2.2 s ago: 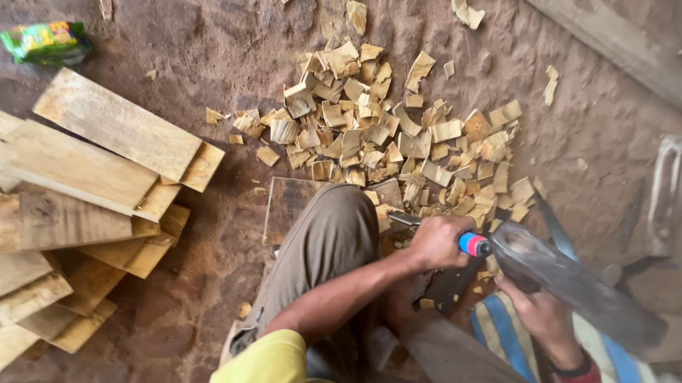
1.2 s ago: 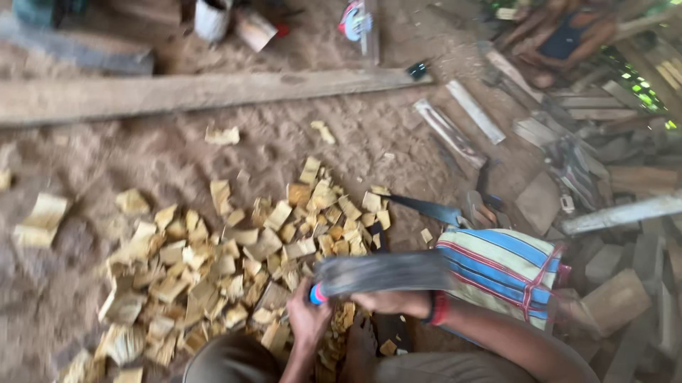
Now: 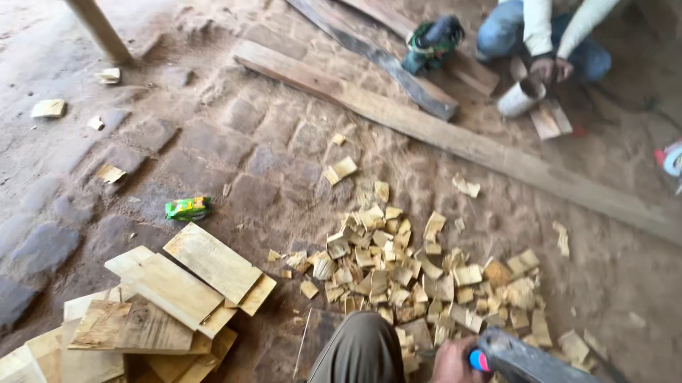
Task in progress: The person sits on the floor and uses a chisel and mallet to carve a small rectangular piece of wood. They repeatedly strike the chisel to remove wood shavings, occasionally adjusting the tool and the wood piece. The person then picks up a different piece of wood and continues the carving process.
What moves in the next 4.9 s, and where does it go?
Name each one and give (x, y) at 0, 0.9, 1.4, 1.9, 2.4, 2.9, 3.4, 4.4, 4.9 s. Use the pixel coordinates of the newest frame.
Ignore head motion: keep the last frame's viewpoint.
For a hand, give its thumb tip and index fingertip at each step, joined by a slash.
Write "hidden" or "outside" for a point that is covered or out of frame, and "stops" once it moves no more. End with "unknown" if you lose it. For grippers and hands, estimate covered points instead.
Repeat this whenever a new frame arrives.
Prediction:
chisel with blue and pink handle: (458, 359) (446, 368) (444, 367) (449, 367) (467, 364) (478, 379) (470, 376) (459, 370) (461, 367)
metal-headed adze used as mallet: (524, 362) outside outside outside outside outside outside outside outside
left hand: (484, 360)/(483, 346) (474, 374)/(465, 369) (469, 378)/(461, 366) (477, 374)/(467, 367) (496, 377)/(493, 365) outside/(505, 382) outside/(493, 372) outside/(480, 365) outside/(493, 358)
right hand: (483, 340)/(494, 329) outside outside outside outside outside outside outside outside

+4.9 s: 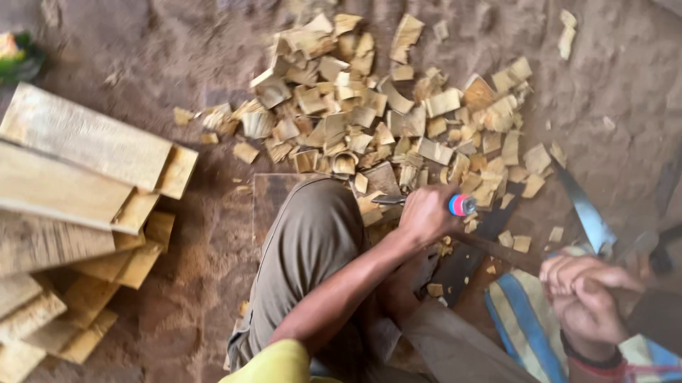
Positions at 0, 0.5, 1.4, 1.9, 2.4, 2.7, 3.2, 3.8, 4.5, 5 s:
chisel with blue and pink handle: (428, 203) (427, 192) (432, 201) (423, 209) (417, 209) (431, 219) (434, 217) (421, 213) (421, 208) (413, 212)
metal-headed adze used as mallet: (629, 298) (612, 310) (608, 317) (560, 248) (529, 259) (603, 301) (614, 289) (557, 276) (545, 236) (513, 239)
left hand: (461, 216)/(463, 191) (479, 214)/(470, 203) (477, 229)/(468, 203) (458, 238)/(454, 222) (444, 222)/(449, 209) (465, 231)/(459, 218) (470, 230)/(466, 216) (461, 227)/(449, 211) (453, 214)/(444, 203) (452, 222)/(441, 208)
right hand: (590, 289)/(581, 292) (553, 284)/(547, 285) (545, 282)/(542, 288) (494, 261)/(505, 251) (483, 264)/(487, 250) (543, 276)/(546, 274) (541, 270)/(544, 275) (504, 261)/(511, 262) (493, 252)/(486, 245) (489, 254)/(483, 249)

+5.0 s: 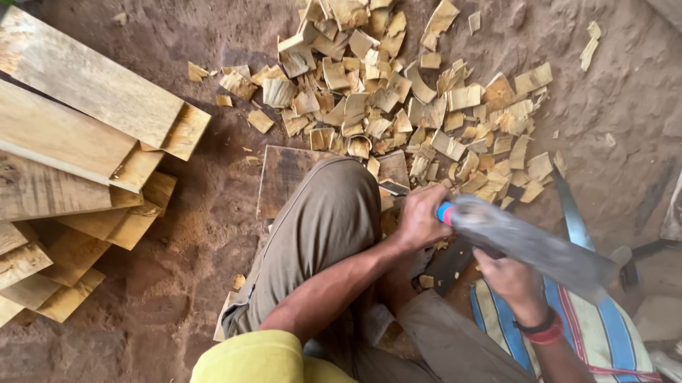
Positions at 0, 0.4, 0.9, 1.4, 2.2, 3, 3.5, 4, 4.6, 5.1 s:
chisel with blue and pink handle: (422, 203) (434, 209) (437, 208) (429, 202) (424, 200) (418, 197) (451, 223) (428, 197) (322, 135) (170, 179)
metal-headed adze used as mallet: (517, 240) (624, 309) (605, 277) (602, 261) (604, 283) (588, 270) (595, 274) (583, 267) (559, 275) (507, 268)
left hand: (459, 217)/(451, 202) (466, 224)/(461, 211) (469, 219)/(467, 199) (472, 215)/(462, 204) (459, 211)/(449, 201) (448, 209)/(447, 203) (469, 250)/(478, 246) (469, 213)/(468, 204) (365, 136)/(363, 130) (241, 167)/(243, 158)
right hand: (491, 253)/(486, 247) (569, 273)/(577, 277) (524, 262)/(528, 262) (521, 256)/(520, 253) (535, 254)/(538, 260) (541, 244)/(546, 243) (542, 245)/(546, 246) (529, 237)/(532, 238) (515, 237)/(513, 244) (476, 224)/(482, 229)

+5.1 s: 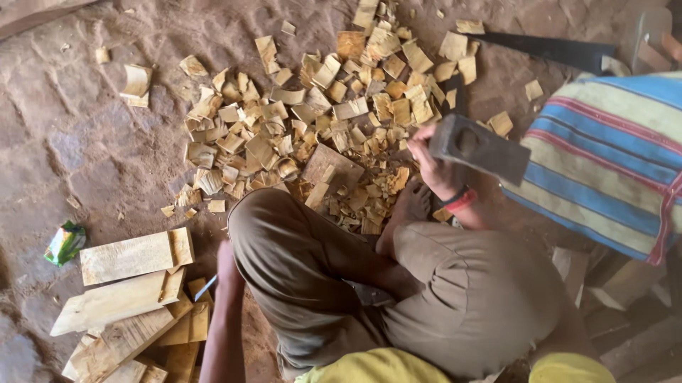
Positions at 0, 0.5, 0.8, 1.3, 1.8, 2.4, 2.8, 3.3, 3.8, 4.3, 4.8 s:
chisel with blue and pink handle: (211, 283) (214, 258) (214, 247) (221, 252) (214, 254) (217, 257) (303, 215) (212, 250) (189, 162) (330, 170) (325, 178)
metal-headed adze used as mallet: (471, 149) (468, 153) (476, 152) (477, 144) (467, 142) (468, 148) (480, 154) (475, 147) (467, 154) (461, 191) (475, 197)
left hand: (249, 243)/(248, 237) (274, 234)/(276, 228) (284, 243)/(286, 237) (282, 231)/(284, 225) (278, 242)/(279, 236) (291, 246)/(292, 240) (287, 243)/(288, 237) (274, 243)/(274, 238) (214, 159)/(193, 150) (349, 176)/(345, 170) (342, 184)/(342, 178)
right hand: (412, 141)/(418, 141) (407, 143)/(413, 150) (417, 143)/(424, 140) (416, 139)/(424, 137) (407, 136)/(414, 136) (407, 141)/(412, 143) (422, 142)/(426, 146) (415, 139)/(422, 137) (403, 145)/(412, 145) (400, 162)/(411, 167) (422, 200)/(418, 194)

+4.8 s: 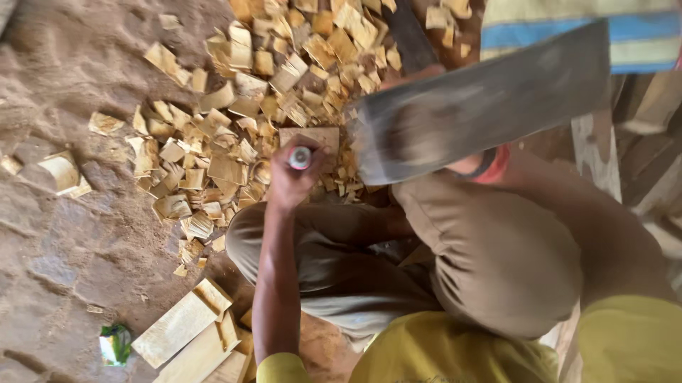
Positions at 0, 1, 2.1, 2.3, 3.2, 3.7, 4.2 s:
chisel with blue and pink handle: (300, 160) (300, 144) (320, 140) (323, 139) (261, 184) (262, 134) (275, 146)
metal-headed adze used as mallet: (469, 106) (361, 85) (353, 126) (403, 99) (440, 141) (436, 156) (435, 150)
left hand: (322, 156)/(318, 150) (318, 140)/(316, 140) (324, 142)/(330, 134) (341, 141)/(339, 132) (309, 173)/(302, 161) (286, 126)/(270, 119) (302, 136)/(299, 133)
right hand: (411, 141)/(403, 134) (366, 141)/(370, 122) (365, 134)/(354, 113) (368, 135)/(367, 120) (356, 130)/(371, 133) (356, 136)/(378, 140) (355, 140)/(376, 143)

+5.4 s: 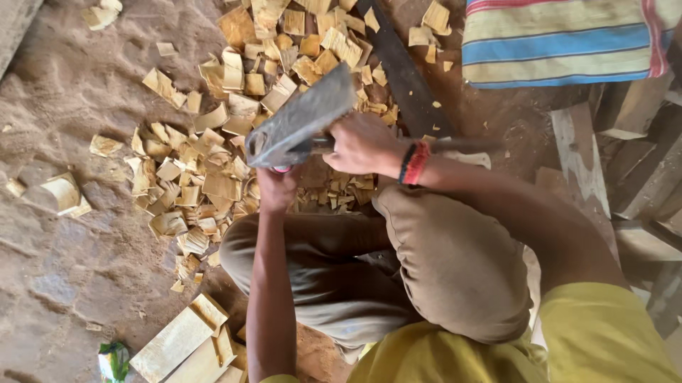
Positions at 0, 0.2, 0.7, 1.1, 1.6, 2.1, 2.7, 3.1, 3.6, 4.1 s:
chisel with blue and pink handle: (280, 168) (282, 165) (283, 165) (252, 174) (283, 163) (291, 162) hidden hidden hidden hidden
metal-headed adze used as mallet: (307, 122) (309, 89) (323, 108) (391, 143) (415, 143) (344, 112) (330, 139) (315, 146) (302, 136) (304, 135)
left hand: (302, 163)/(295, 144) (301, 161)/(297, 149) (302, 162)/(299, 151) (276, 161)/(274, 156) (301, 154)/(301, 152) (305, 158)/(294, 127) (294, 165)/(293, 151) (293, 163)/(295, 147) (281, 156)/(293, 141) (305, 152)/(306, 144)
right hand: (326, 151)/(335, 143) (316, 141)/(322, 139) (310, 143)/(302, 119) (326, 146)/(333, 134) (339, 150)/(357, 146) (330, 134)/(329, 123) (328, 143)/(332, 135) (323, 149)/(334, 143) (323, 148)/(326, 137) (330, 146)/(330, 132)

